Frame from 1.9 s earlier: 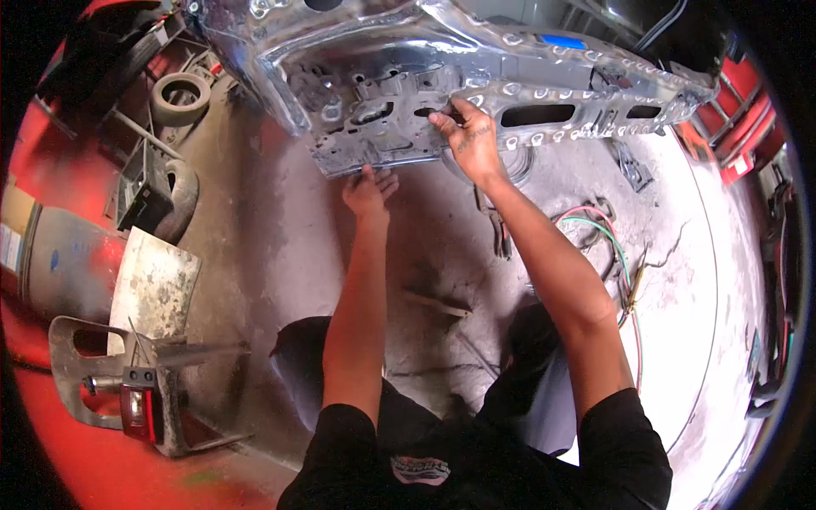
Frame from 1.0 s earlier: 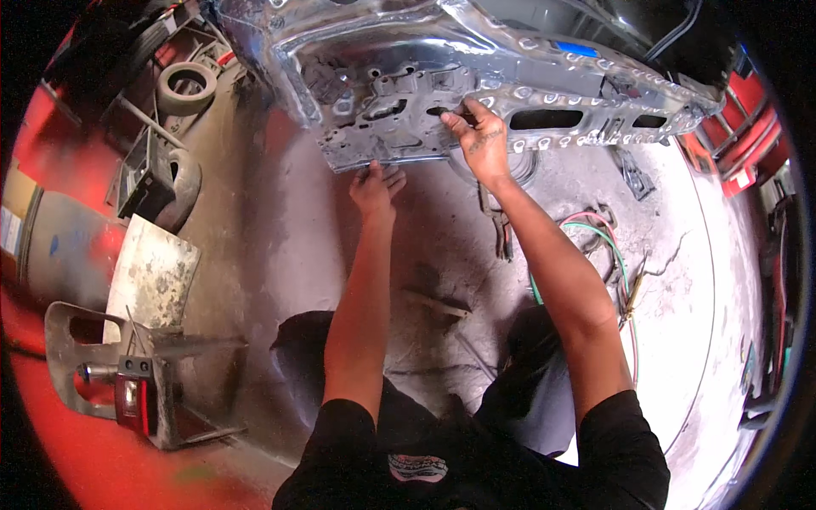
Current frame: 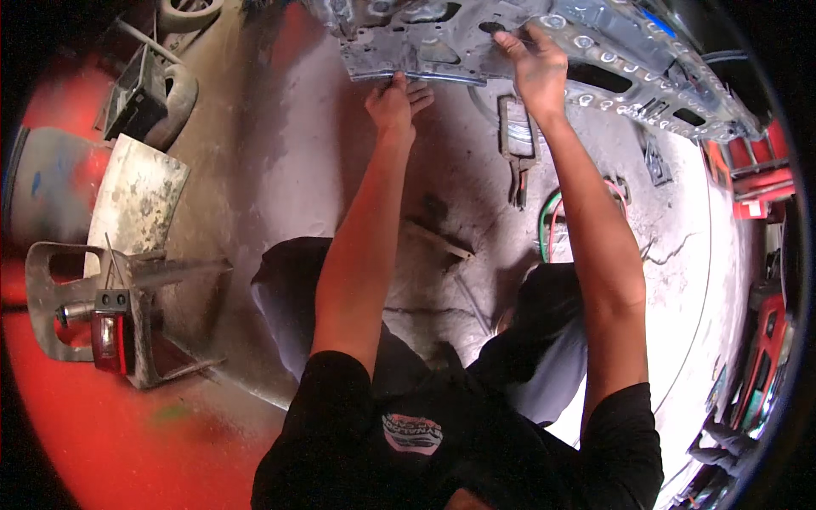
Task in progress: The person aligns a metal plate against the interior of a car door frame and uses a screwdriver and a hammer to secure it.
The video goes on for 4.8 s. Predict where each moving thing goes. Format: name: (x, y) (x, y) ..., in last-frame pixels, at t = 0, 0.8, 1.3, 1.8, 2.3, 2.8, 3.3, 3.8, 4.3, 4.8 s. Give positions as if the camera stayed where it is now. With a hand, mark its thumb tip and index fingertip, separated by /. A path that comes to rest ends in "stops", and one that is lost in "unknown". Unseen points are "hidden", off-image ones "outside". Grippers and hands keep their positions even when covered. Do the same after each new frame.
perforated gray metal plate: (423, 33) (426, 33) (428, 35) (430, 34) (424, 32) (414, 28) stops
right hand: (496, 35)/(509, 38) (495, 38)/(508, 31) (490, 37)/(506, 37) (490, 37)/(504, 39) (488, 37)/(504, 36) (492, 53)/(513, 29) (483, 59)/(484, 47) (507, 72)/(504, 53) (472, 57)/(479, 52) (469, 58)/(478, 54)

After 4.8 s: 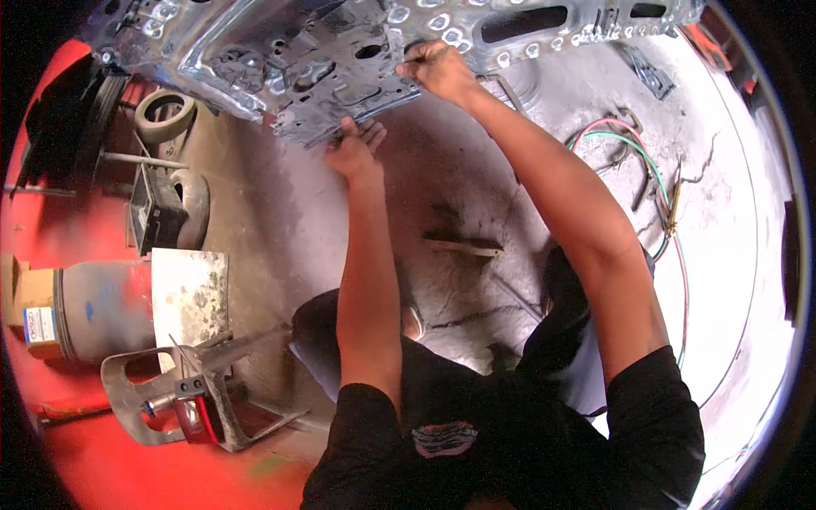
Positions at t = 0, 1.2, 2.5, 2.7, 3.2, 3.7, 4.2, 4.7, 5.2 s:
perforated gray metal plate: (331, 75) (342, 71) (393, 134) (443, 176) (434, 203) (400, 179) (421, 202) (420, 212) (426, 203)
wooden-handled hammer: (463, 247) (463, 247) (463, 247) (463, 247) (463, 247) (463, 247) (463, 247) (446, 251) (448, 244)
left hand: (344, 116)/(349, 121) (348, 115)/(352, 119) (396, 174)/(391, 164) (416, 203)/(406, 188) (400, 217)/(395, 208) (407, 206)/(394, 190) (424, 228)/(415, 215) (404, 227)/(400, 222) (415, 213)/(403, 207)
right hand: (396, 73)/(405, 63) (402, 70)/(410, 66) (460, 153)/(458, 152) (460, 215)/(459, 211) (517, 304)/(524, 292) (508, 303)/(509, 291) (498, 270)/(503, 261) (461, 231)/(460, 219) (474, 248)/(475, 237)

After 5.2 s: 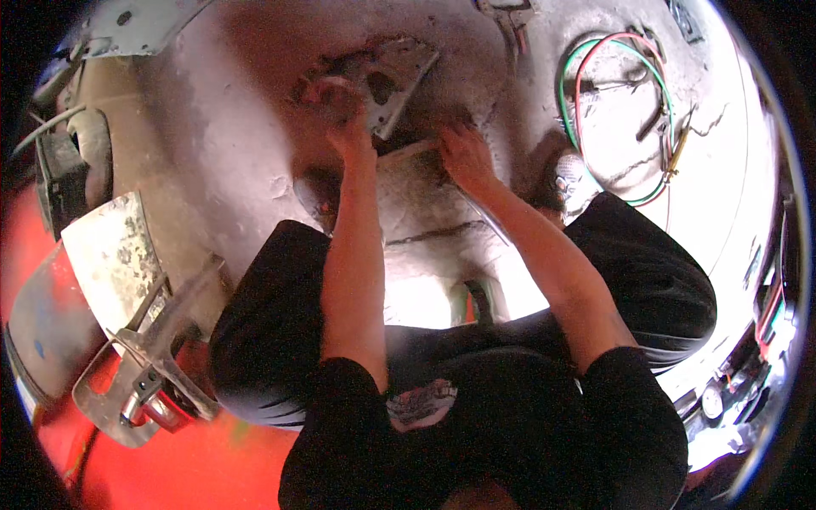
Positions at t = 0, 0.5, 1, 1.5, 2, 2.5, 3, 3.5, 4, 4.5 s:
perforated gray metal plate: (374, 85) (376, 85) (378, 86) (379, 85) (380, 86) (380, 87) (382, 89) (381, 88) (381, 88) (293, 102)
slim metal-shafted hammer: (491, 222) (476, 204) (452, 97) (446, 101) (464, 98) (456, 106) (461, 69) (475, 87) (488, 129) (558, 228)
left hand: (358, 99)/(340, 92) (369, 103)/(351, 95) (383, 107)/(358, 93) (380, 104)/(368, 101) (385, 111)/(362, 97) (382, 116)/(358, 101) (380, 109)/(361, 99) (376, 113)/(363, 106) (364, 90)/(357, 81) (429, 140)/(411, 135)
right hand: (439, 145)/(441, 131) (475, 211)/(480, 197) (459, 130)/(466, 131) (454, 130)/(466, 129) (470, 129)/(480, 127) (469, 140)/(478, 136) (470, 113)/(484, 107) (489, 123)/(499, 124) (484, 127)/(495, 98) (422, 145)/(418, 112)

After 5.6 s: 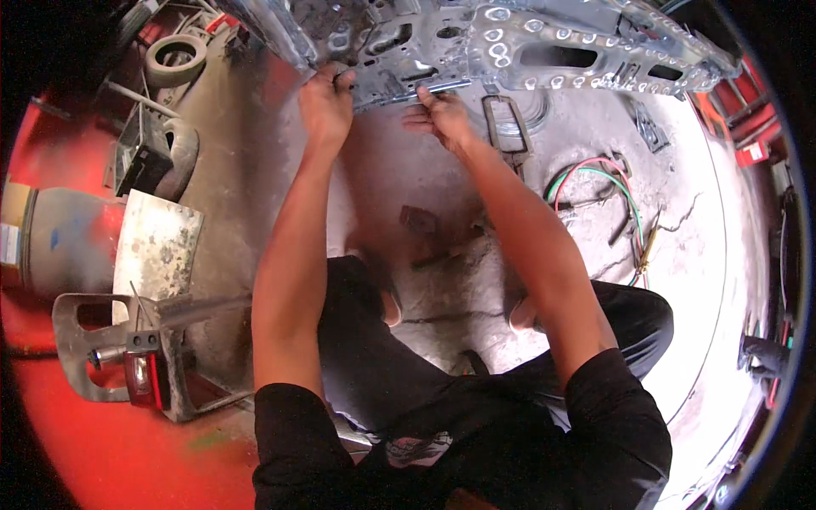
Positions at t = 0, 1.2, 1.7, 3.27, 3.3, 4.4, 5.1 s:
perforated gray metal plate: (398, 51) (397, 52) (389, 59) (392, 55) (393, 55) (384, 55) (380, 56)
left hand: (348, 74)/(344, 68) (350, 70)/(343, 70) (347, 78)/(332, 77) (340, 94)/(327, 105) (340, 95)/(327, 107) (342, 93)/(329, 99) (336, 95)/(323, 103)
right hand: (418, 88)/(415, 98) (438, 87)/(434, 93) (435, 85)/(431, 90) (432, 86)/(429, 92) (432, 87)/(429, 92) (427, 89)/(423, 96) (423, 91)/(419, 97)

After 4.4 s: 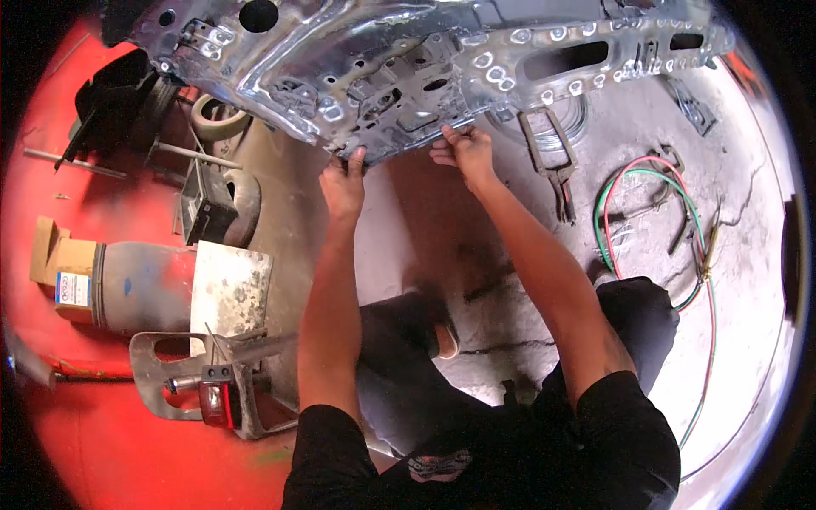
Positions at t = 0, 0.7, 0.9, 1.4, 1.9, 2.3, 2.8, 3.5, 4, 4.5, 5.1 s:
perforated gray metal plate: (393, 102) (391, 103) (389, 103) (371, 125) (356, 136) (369, 134) (347, 173) (363, 161) (376, 135) (390, 114) (394, 105)
left hand: (361, 151)/(353, 156) (357, 152)/(350, 159) (356, 150)/(348, 163) (334, 166)/(331, 173) (326, 175)/(319, 179) (332, 169)/(328, 173) (312, 193)/(312, 191) (324, 183)/(326, 183) (333, 173)/(331, 172) (345, 158)/(338, 165) (355, 152)/(344, 163)
right hand: (445, 127)/(445, 133) (441, 130)/(441, 135) (441, 129)/(442, 135) (418, 145)/(418, 150) (409, 154)/(410, 157) (422, 142)/(419, 151) (399, 176)/(396, 180) (418, 156)/(413, 166) (427, 141)/(422, 146) (442, 131)/(435, 136) (449, 123)/(448, 136)

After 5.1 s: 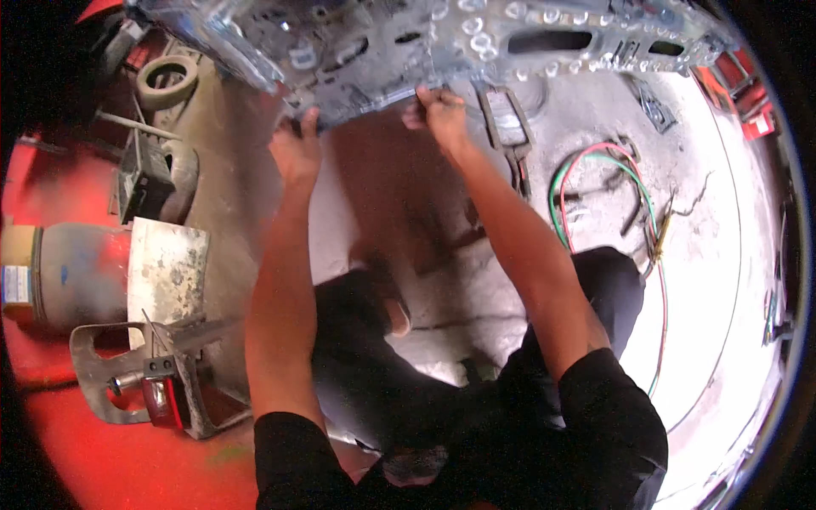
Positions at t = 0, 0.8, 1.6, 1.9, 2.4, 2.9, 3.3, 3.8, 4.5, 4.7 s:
left hand: (315, 109)/(299, 122) (314, 108)/(301, 127) (322, 115)/(309, 133) (312, 109)/(301, 128) (313, 109)/(301, 126) (319, 104)/(306, 118) (322, 103)/(309, 118) (310, 101)/(297, 117) (335, 54)/(342, 66) (332, 55)/(341, 64)
right hand: (419, 88)/(414, 101) (420, 88)/(415, 100) (423, 97)/(421, 106) (417, 88)/(414, 99) (418, 90)/(417, 98) (424, 89)/(429, 102) (426, 65)/(454, 53) (402, 45)/(443, 35) stops

